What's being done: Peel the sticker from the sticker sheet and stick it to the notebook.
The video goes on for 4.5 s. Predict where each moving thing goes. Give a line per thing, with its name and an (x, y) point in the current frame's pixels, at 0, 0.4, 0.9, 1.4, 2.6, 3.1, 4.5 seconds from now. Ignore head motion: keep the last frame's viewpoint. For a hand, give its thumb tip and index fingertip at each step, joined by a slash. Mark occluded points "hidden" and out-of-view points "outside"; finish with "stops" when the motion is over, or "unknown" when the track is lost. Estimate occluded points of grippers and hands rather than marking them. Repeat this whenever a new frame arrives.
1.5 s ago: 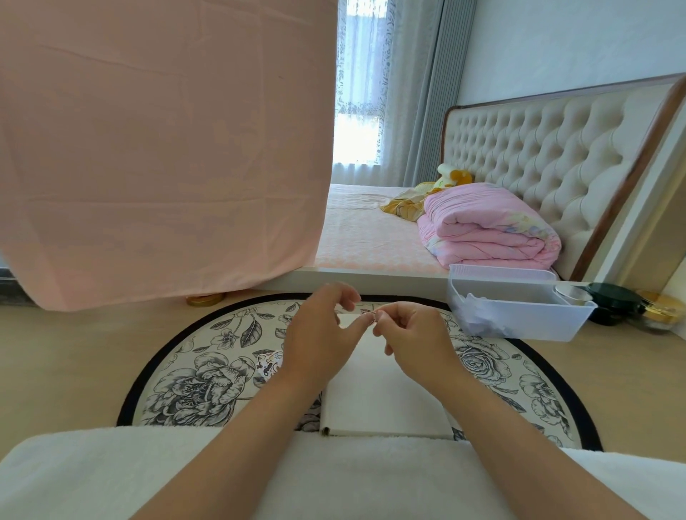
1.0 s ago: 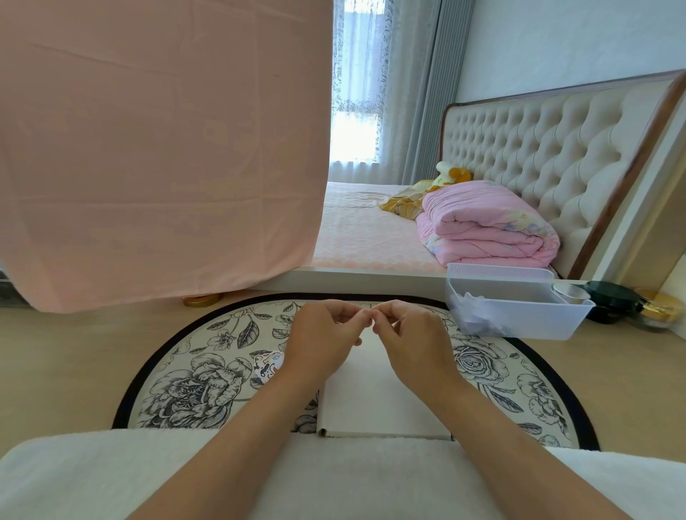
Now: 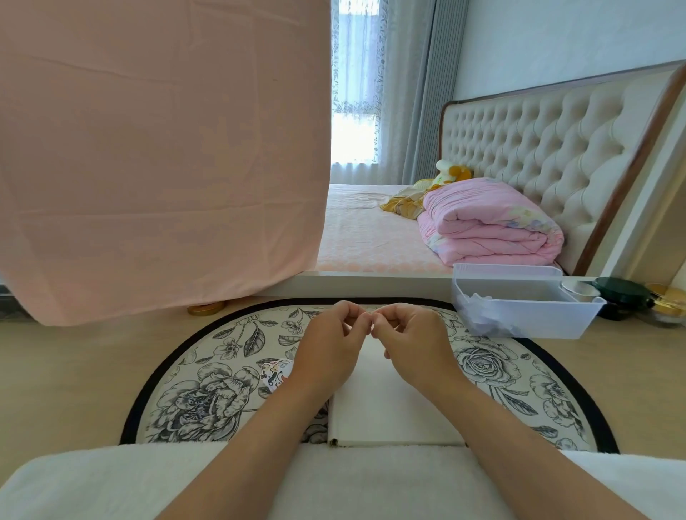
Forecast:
small yellow sticker: (373, 319) (376, 317) (381, 321) (387, 320) (386, 315) (451, 299) (351, 310)
left hand: (367, 311)/(371, 327) (373, 317)/(374, 319) (378, 324)/(378, 331) (383, 320)/(383, 325) (382, 314)/(383, 318) (437, 297)/(440, 304) (338, 304)/(353, 324)
right hand: (375, 315)/(368, 327) (385, 315)/(378, 325) (389, 324)/(381, 336) (393, 318)/(384, 327) (390, 312)/(386, 318) (464, 291)/(463, 297) (358, 307)/(355, 303)

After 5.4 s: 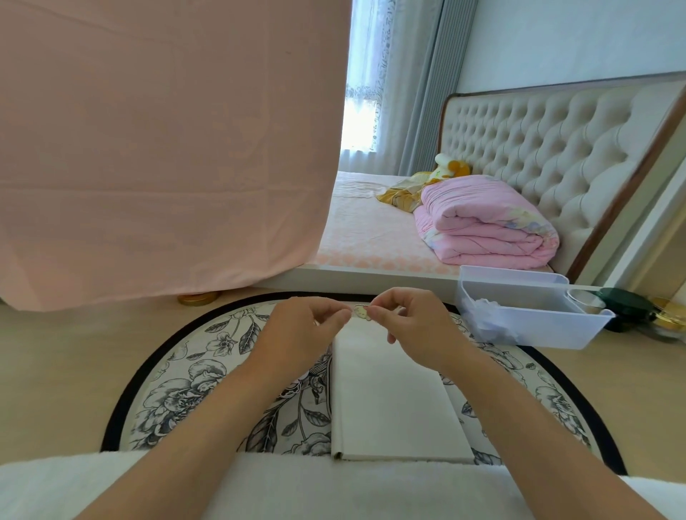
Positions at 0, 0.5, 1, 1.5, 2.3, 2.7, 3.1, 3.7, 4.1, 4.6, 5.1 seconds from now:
small yellow sticker: (360, 312) (354, 318) (349, 325) (349, 327) (353, 328) (353, 328) (353, 328) (353, 328) (353, 328) hidden hidden
left hand: (346, 309)/(353, 311) (349, 338)/(348, 310) (349, 337)/(347, 310) (351, 337)/(348, 322) (346, 331)/(349, 331) (343, 331)/(348, 330) (347, 330)/(353, 325) (357, 339)/(348, 337) (358, 334)/(355, 320) (280, 348)/(293, 334) (287, 373)/(289, 360)
right hand: (367, 306)/(370, 313) (360, 320)/(360, 322) (346, 318)/(358, 325) (341, 321)/(355, 324) (361, 341)/(359, 343) (358, 342)/(347, 322) (361, 343)/(356, 333) (355, 343)/(352, 328) (364, 344)/(371, 346) (307, 355)/(300, 340) (294, 365)/(289, 366)

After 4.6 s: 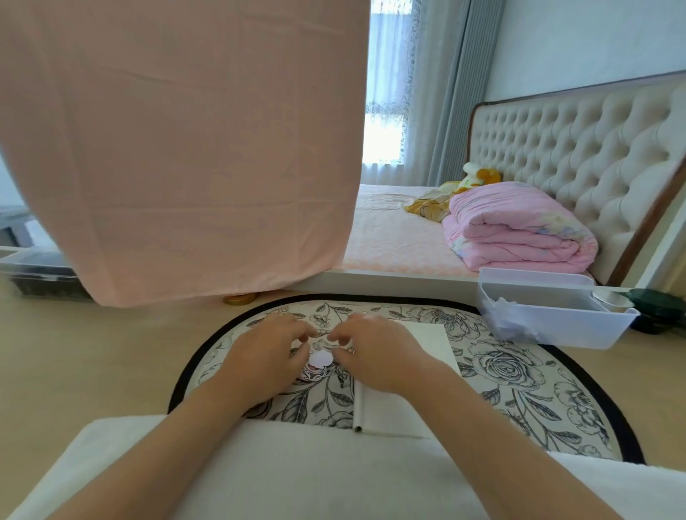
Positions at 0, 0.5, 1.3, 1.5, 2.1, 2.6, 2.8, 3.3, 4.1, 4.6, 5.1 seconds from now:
cartoon character sticker: (320, 358) (314, 357) (321, 351) (336, 343) (387, 327) (370, 325) (369, 328) (371, 325) (363, 325) stops
left hand: (310, 338)/(321, 327) (315, 360)/(317, 349) (296, 331)/(297, 342) (311, 347)/(311, 346) (382, 318)/(389, 318) (377, 326)/(378, 327) (374, 329)/(378, 333) (374, 326)/(379, 333) (376, 323)/(376, 333) (370, 324)/(373, 332) (371, 328)/(372, 338)
right hand: (333, 344)/(326, 332) (321, 353)/(317, 355) (328, 341)/(321, 340) (341, 331)/(333, 328) (396, 312)/(392, 314) (382, 323)/(381, 329) (384, 331)/(380, 335) (381, 325)/(384, 327) (377, 322)/(378, 331) (379, 323)/(377, 334) (380, 326)/(382, 340)

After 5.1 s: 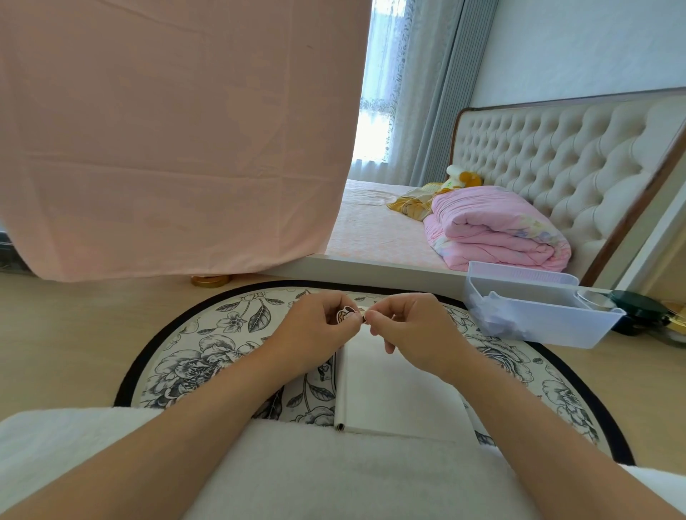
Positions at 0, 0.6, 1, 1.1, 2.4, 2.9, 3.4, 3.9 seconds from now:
cartoon character sticker: (348, 313) (348, 308) (365, 305) (368, 305) (360, 296) (363, 296) (425, 303) (425, 298)
white sticker backing paper: hidden hidden hidden hidden hidden (372, 304) (495, 281) hidden
left hand: (358, 315)/(359, 326) (360, 308)/(361, 317) (364, 304)/(362, 311) (366, 304)/(368, 312) (363, 303)/(365, 313) (367, 305)/(366, 315) (416, 312)/(414, 321) (415, 306)/(421, 314)
right hand: (368, 314)/(370, 329) (370, 306)/(367, 321) (371, 305)/(366, 312) (372, 305)/(367, 312) (373, 303)/(369, 314) (376, 299)/(373, 309) (508, 278)/(507, 284) (456, 286)/(455, 276)

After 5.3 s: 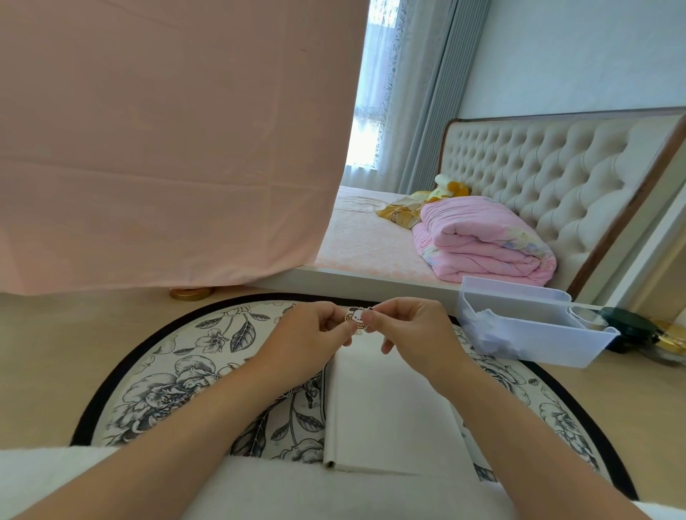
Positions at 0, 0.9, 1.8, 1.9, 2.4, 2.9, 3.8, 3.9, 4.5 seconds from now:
cartoon character sticker: (357, 318) (370, 335) stops
left hand: (357, 321)/(356, 333) (358, 349)/(353, 310) (360, 349)/(378, 329) (359, 351)/(379, 328) (362, 355)/(376, 328) (377, 359)/(376, 323) (370, 363)/(376, 333) (371, 363)/(376, 333) (361, 337)/(366, 310)
right hand: (366, 312)/(367, 320) (368, 327)/(386, 342) (368, 331)/(381, 321) (370, 328)/(387, 306) (381, 346)/(369, 324) (384, 351)/(374, 323) (386, 363)/(379, 347) (387, 360)/(372, 343) (373, 350)/(366, 335)

